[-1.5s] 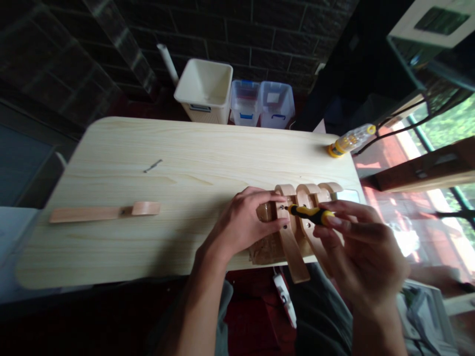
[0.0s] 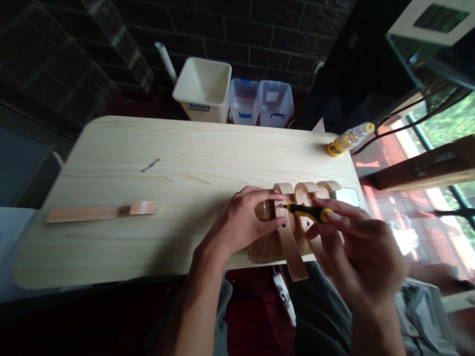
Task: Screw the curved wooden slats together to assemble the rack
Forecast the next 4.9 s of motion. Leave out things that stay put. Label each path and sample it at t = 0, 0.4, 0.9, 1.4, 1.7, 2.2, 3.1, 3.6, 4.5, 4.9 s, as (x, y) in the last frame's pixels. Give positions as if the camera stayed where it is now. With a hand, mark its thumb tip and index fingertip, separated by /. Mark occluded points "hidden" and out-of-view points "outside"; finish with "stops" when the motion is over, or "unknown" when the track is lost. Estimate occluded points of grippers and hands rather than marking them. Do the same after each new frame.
left hand: (283, 219)/(286, 200) (284, 219)/(286, 200) (283, 219)/(285, 200) (284, 219)/(285, 199) (277, 216)/(284, 198) (276, 216)/(284, 197) (278, 215)/(284, 199) (278, 215)/(284, 199) (278, 216)/(277, 205) (277, 216)/(276, 206)
right hand: (318, 234)/(326, 223) (318, 234)/(326, 223) (319, 233)/(324, 220) (320, 229)/(325, 220) (321, 232)/(326, 224) (321, 233)/(328, 223) (317, 231)/(326, 221) (316, 228)/(326, 219) (321, 232)/(330, 223) (314, 242)/(320, 231)

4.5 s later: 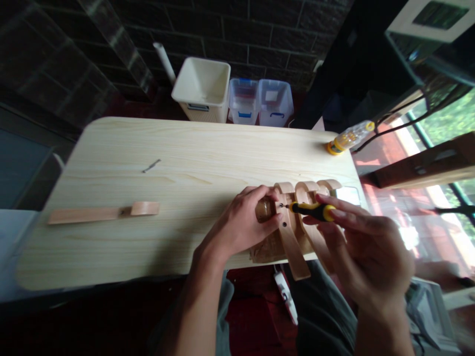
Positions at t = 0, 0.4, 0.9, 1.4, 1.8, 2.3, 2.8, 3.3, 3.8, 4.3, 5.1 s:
yellow and black screwdriver: (311, 210) (301, 215) (302, 212) (303, 209) (365, 204) (430, 208) (436, 207) (417, 171) (369, 170) (408, 258) (323, 216)
wooden rack of three curved slats: (307, 222) (306, 225) (308, 223) (307, 222) (309, 222) (305, 219) (291, 186) (274, 179) (263, 182) (261, 191) (260, 192)
small taped cardboard box: (277, 245) (277, 245) (277, 245) (277, 245) (277, 245) (287, 237) (290, 225) (276, 219) (259, 227) stops
left hand: (280, 215)/(278, 204) (278, 215)/(277, 205) (278, 215)/(277, 206) (278, 214)/(279, 205) (279, 212)/(277, 204) (282, 193)/(281, 189) (280, 198)/(271, 191) (254, 189)/(251, 187) (243, 202)/(242, 200) (244, 232)/(231, 208) (247, 238)/(234, 213)
right hand: (323, 230)/(331, 221) (315, 240)/(321, 229) (318, 235)/(324, 222) (310, 229)/(320, 217) (376, 220)/(429, 212) (441, 202)/(453, 192) (399, 199)/(392, 189) (364, 190)/(361, 186) (340, 173)/(327, 165) (329, 228)/(320, 211) (292, 219)/(295, 207)

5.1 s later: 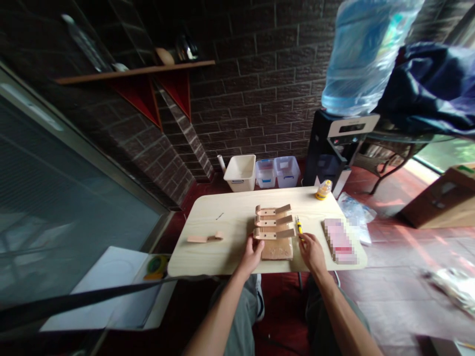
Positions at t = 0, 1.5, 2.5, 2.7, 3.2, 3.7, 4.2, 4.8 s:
single curved wooden slat: (205, 238) (202, 240) (277, 268) (280, 264) (284, 273) (286, 228) (287, 205) (273, 226)
left hand: (265, 241)/(259, 233) (216, 232)/(211, 229) (268, 339)/(278, 340) (267, 338)/(276, 339) (260, 274)/(258, 262) (259, 246)/(250, 229) (272, 243)/(252, 227) (260, 224)/(251, 210)
right hand: (296, 241)/(298, 234) (303, 248)/(305, 242) (278, 298)/(275, 271) (277, 292)/(275, 275) (278, 286)/(279, 280) (295, 227)/(287, 223) (289, 204)/(287, 200) (279, 235)/(275, 224)

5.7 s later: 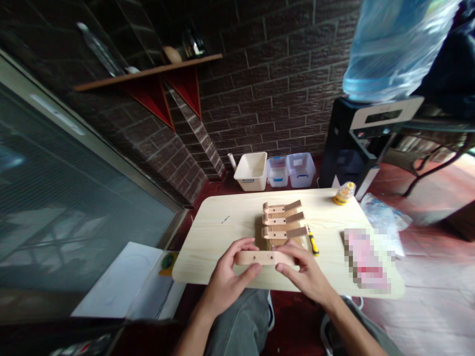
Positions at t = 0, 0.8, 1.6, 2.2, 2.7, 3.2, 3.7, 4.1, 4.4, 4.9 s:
single curved wooden slat: (263, 257) (266, 262) (298, 242) (300, 234) (300, 232) (301, 228) stops
small metal screw: (227, 218) (227, 218) (227, 218) (227, 218) (227, 218) (227, 218) (227, 216) (238, 216) (252, 218) (239, 229)
left hand: (259, 264)/(254, 246) (265, 266)/(262, 259) (266, 242)/(266, 239) (285, 274)/(285, 250) (311, 289)/(322, 288) (228, 219)/(223, 218) (227, 214)/(223, 211) (240, 219)/(238, 220) (255, 226)/(252, 222) (240, 226)/(237, 223)
right hand: (275, 267)/(271, 254) (276, 254)/(277, 266) (316, 233)/(316, 252) (318, 230)/(315, 244) (315, 228)/(313, 241) (317, 226)/(314, 237) stops

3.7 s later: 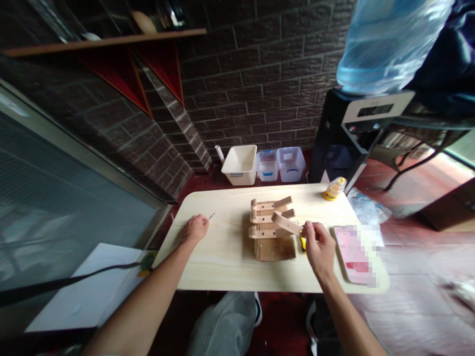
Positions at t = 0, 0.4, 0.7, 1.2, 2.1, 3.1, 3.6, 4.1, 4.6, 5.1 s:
single curved wooden slat: (289, 225) (288, 227) (289, 227) (289, 228) (287, 233) (302, 254) (309, 234) (300, 230) (296, 236) (304, 227)
small metal screw: (212, 215) (224, 215) (239, 217) (225, 228) (222, 228) (217, 235) (224, 215) (277, 202) (281, 216) (280, 208)
left hand: (211, 213)/(207, 209) (226, 218)/(224, 219) (242, 226)/(239, 221) (226, 225)/(223, 222) (225, 229)/(227, 238) (226, 234)/(223, 233) (227, 217)/(228, 216) (277, 213)/(276, 211) (286, 230)/(281, 221) (280, 222)/(279, 217)
right hand: (307, 224)/(303, 234) (307, 226)/(303, 237) (307, 226)/(304, 237) (307, 226)/(303, 238) (304, 232)/(301, 243) (305, 247)/(304, 255) (317, 218)/(319, 231) (297, 210)/(296, 220) (284, 230)/(284, 238) (294, 223)/(288, 219)

